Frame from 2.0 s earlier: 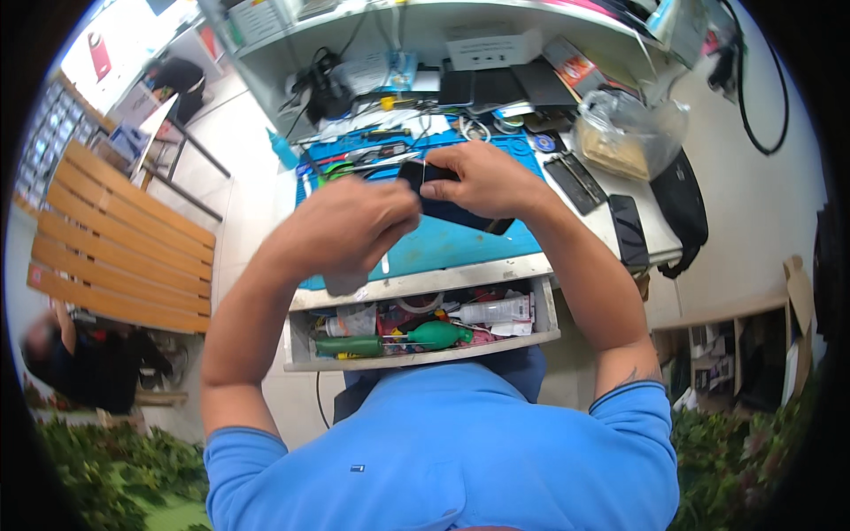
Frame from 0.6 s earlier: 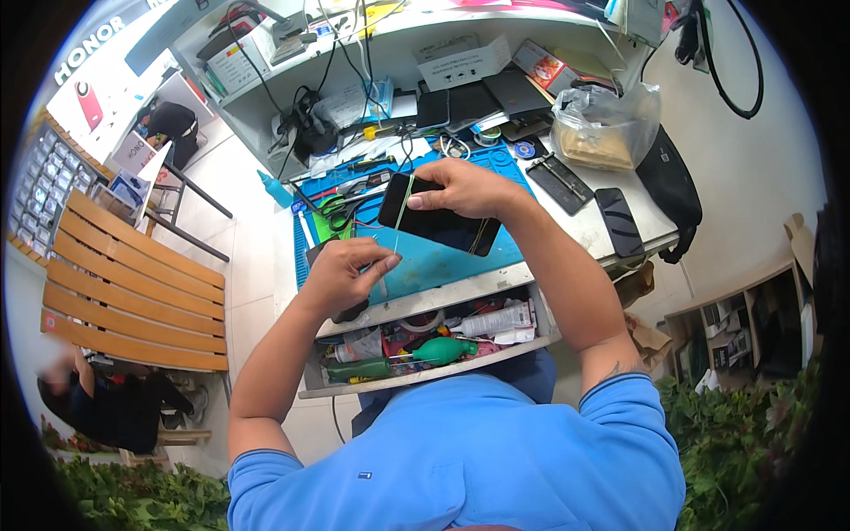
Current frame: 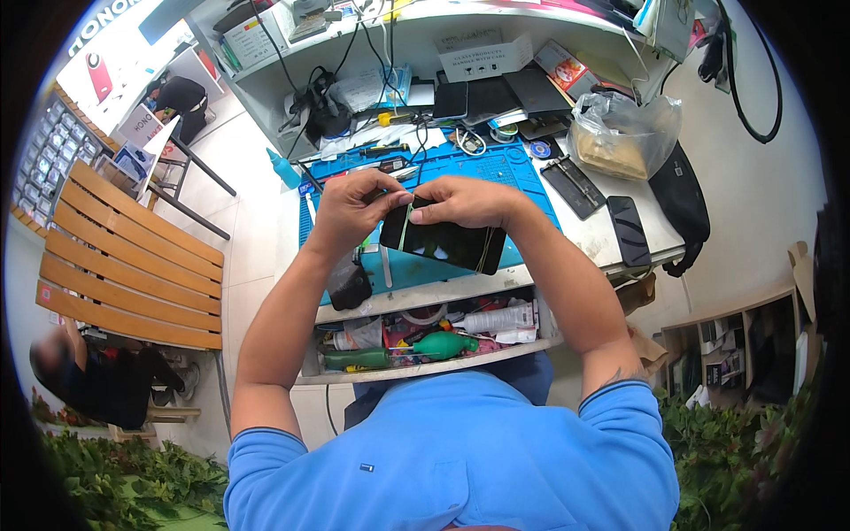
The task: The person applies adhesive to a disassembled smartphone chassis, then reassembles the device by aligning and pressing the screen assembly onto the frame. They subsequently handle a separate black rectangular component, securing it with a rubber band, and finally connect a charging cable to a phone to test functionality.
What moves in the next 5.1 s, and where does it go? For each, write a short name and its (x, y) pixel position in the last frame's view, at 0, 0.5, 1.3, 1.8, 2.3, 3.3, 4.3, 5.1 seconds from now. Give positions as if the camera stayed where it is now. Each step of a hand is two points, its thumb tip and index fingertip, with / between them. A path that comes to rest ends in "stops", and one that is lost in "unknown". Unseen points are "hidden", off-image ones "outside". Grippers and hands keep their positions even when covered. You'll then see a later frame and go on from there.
black smartphone: (442, 235) (438, 228) (442, 226) (441, 233) (450, 204) (446, 225) stops
green rubber band: (406, 220) (400, 222) (403, 218) (408, 223) (423, 188) (414, 215) (422, 201) (422, 198)
left hand: (402, 195)/(400, 193) (397, 195)/(393, 194) (401, 188)/(395, 186) (405, 189)/(403, 187) (408, 234)/(403, 230) (408, 205)/(405, 193) (417, 223)/(418, 202) (414, 223)/(414, 195)
right hand: (407, 217)/(412, 225) (398, 222)/(432, 222) (401, 208)/(439, 216) (404, 238)/(435, 216) (417, 186)/(453, 193) (408, 227)/(430, 201) (421, 207)/(426, 203) (434, 204)/(424, 199)

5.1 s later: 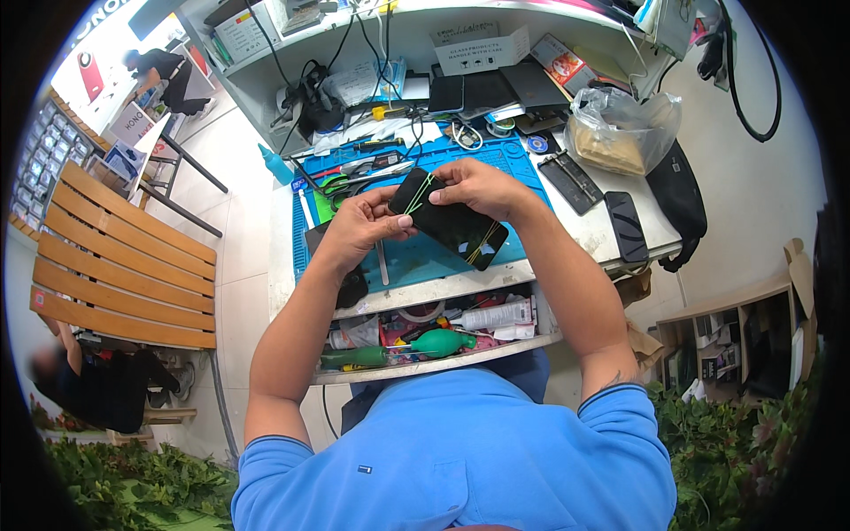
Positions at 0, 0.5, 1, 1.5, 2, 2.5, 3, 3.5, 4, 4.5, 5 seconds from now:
green rubber band: (418, 194) (419, 189) (419, 186) (413, 186) (422, 186) (420, 179) (416, 183) (417, 188) (422, 185) stops
left hand: (411, 219)/(411, 190) (411, 211)/(407, 188) (412, 204)/(409, 189) (411, 201)/(406, 185) (416, 203)/(412, 176) (402, 188)/(396, 183) (398, 187)/(394, 175) (402, 191)/(398, 178) (402, 190)/(397, 177) (410, 186)/(408, 174) (402, 184)/(403, 176)
right hand: (431, 200)/(421, 195) (426, 199)/(418, 191) (424, 184)/(420, 188) (425, 173)/(433, 162) (416, 199)/(425, 198) (414, 187)/(425, 189) (430, 174)/(437, 163) (439, 178)/(439, 174) (447, 167)/(451, 169) (421, 192)/(431, 189) (422, 192)/(429, 191)

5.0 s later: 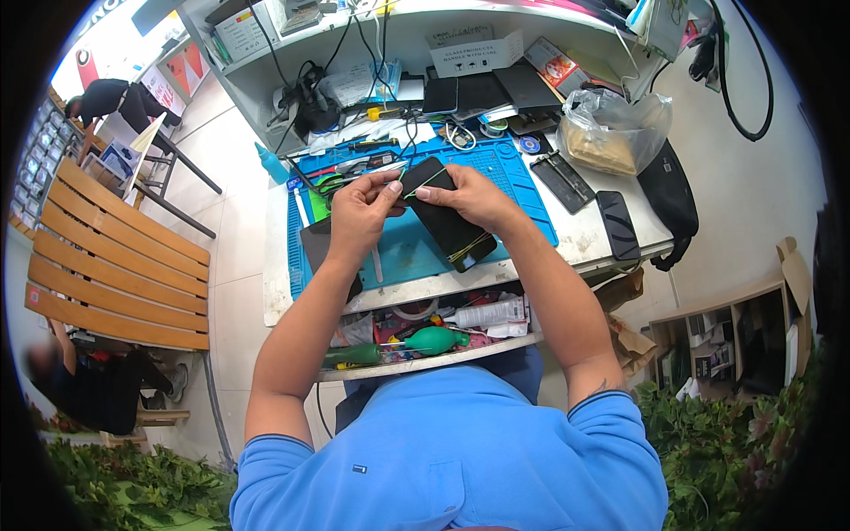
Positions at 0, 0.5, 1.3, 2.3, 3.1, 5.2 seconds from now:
black smartphone: (448, 216) (447, 215) (435, 190) (459, 233) (454, 232) (454, 193)
green rubber band: (422, 183) (426, 183) (425, 167) (456, 236) (459, 235) (432, 167)
left hand: (396, 183)/(398, 175) (382, 182)/(389, 180) (400, 194)/(392, 165) (433, 253)/(437, 235) (429, 247)/(440, 230) (325, 146)/(323, 146)
right hand: (416, 191)/(423, 191) (421, 194)/(422, 193) (440, 189)/(440, 174) (471, 259)/(474, 240) (463, 274)/(477, 223) (468, 201)/(468, 199)

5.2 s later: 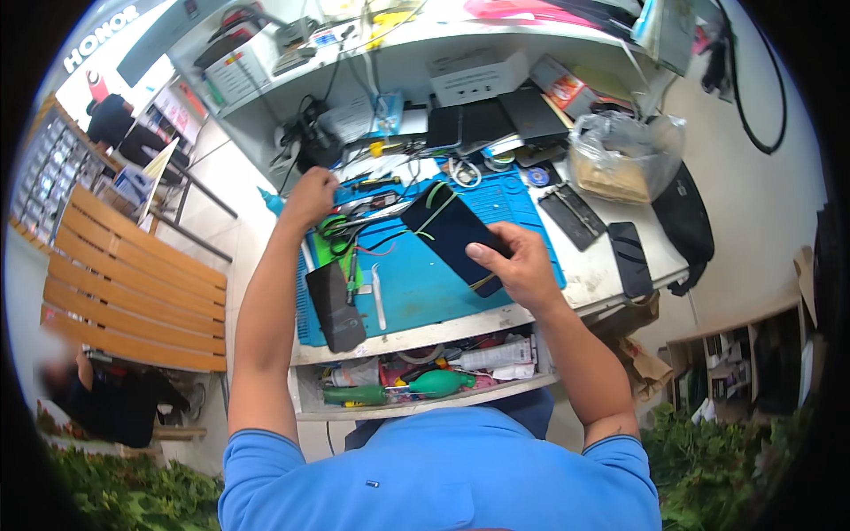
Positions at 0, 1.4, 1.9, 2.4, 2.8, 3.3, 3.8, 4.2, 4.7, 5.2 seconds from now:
black smartphone: (457, 238) (447, 234) (482, 202) (463, 205) (421, 268) (437, 254) (441, 339) (435, 277) (410, 105) (403, 108)
green rubber band: (433, 211) hidden (458, 173) (443, 178) (428, 201) (411, 226) (407, 279) (405, 323) (427, 113) hidden
yellow rubber band: hidden (444, 241) (442, 250) (470, 219) (400, 283) (441, 258) (445, 339) (428, 282) (410, 104) hidden
left hand: (331, 183)/(329, 182) (423, 242)/(411, 152) (368, 320)/(372, 326) (343, 227)/(398, 210) (396, 247)/(412, 239) (405, 268)/(394, 237) (429, 345)/(429, 305) (422, 287)/(434, 270) (412, 101)/(410, 102) (399, 106)/(386, 107)
right hand: (471, 247)/(471, 243) (468, 252)/(462, 230) (497, 214)/(503, 191) (476, 235)/(489, 209) (455, 286)/(439, 270) (451, 267)/(457, 249) (456, 342)/(446, 318) (520, 264)/(516, 242) (513, 285)/(516, 278) (514, 290)/(519, 283)

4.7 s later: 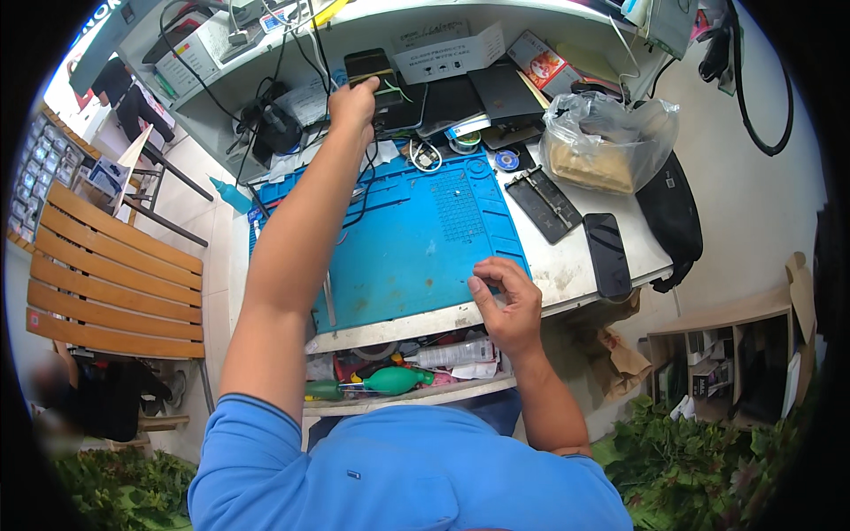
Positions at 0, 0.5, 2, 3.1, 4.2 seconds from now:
green rubber band: (394, 92) hidden (364, 108) stops
yellow rubber band: (376, 82) hidden (368, 98) stops
dark phone screen panel: hidden hidden (272, 289) (290, 173) (290, 173)
silver tweezers: (329, 297) hidden (347, 270) hidden hidden
light blue smartphone: (405, 109) (405, 109) (405, 109) (410, 105) (386, 274)
black precision screwdriver: hidden hidden (338, 262) (338, 262) (329, 278)
black and green scissors: (308, 216) (308, 216) (308, 216) (334, 202) (323, 206)
left hand: (376, 79)/(375, 80) (366, 84)/(354, 86) (261, 278)/(261, 253) (332, 198)/(336, 192) (327, 267)/(320, 253)
right hand: (473, 281)/(478, 273) (474, 287)/(481, 279) (378, 280)/(387, 270) (420, 134)/(419, 120) (403, 282)/(408, 283)

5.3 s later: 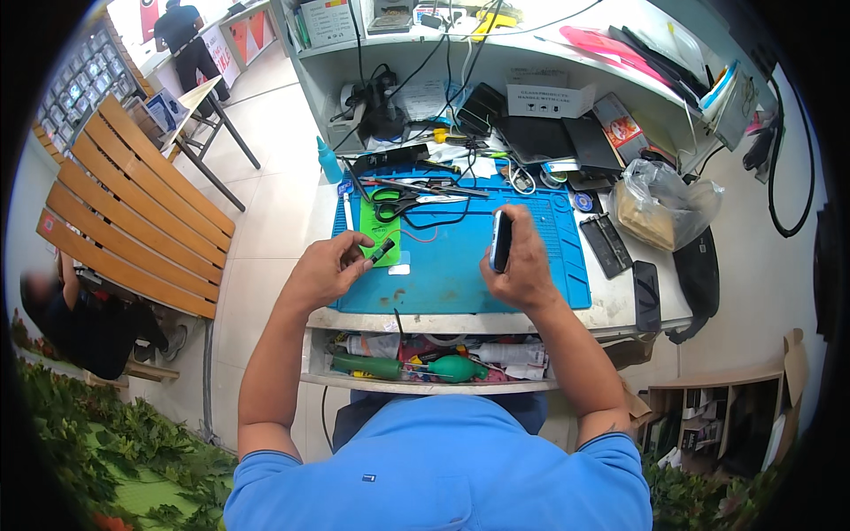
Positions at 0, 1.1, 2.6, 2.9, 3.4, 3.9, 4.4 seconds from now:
light blue smartphone: (501, 242) (502, 241) (523, 241) (515, 240) (506, 242) (498, 248) (506, 256)
black precision screwdriver: (376, 255) (442, 218) hidden hidden hidden hidden hidden
thin black strip: (398, 323) (398, 323) (398, 323) (398, 323) (405, 329) (416, 325) hidden
left hand: (368, 266)/(368, 250) (434, 226)/(438, 211) (428, 227)/(433, 208) (385, 293)/(397, 273) (393, 332)/(400, 319) (396, 334)/(403, 328) (375, 285)/(383, 276)
right hand: (485, 256)/(497, 212) (485, 256)/(497, 213) (493, 240)/(511, 205) (494, 242)/(510, 205) (491, 244)/(506, 207) (485, 250)/(497, 212) (487, 254)/(499, 219)

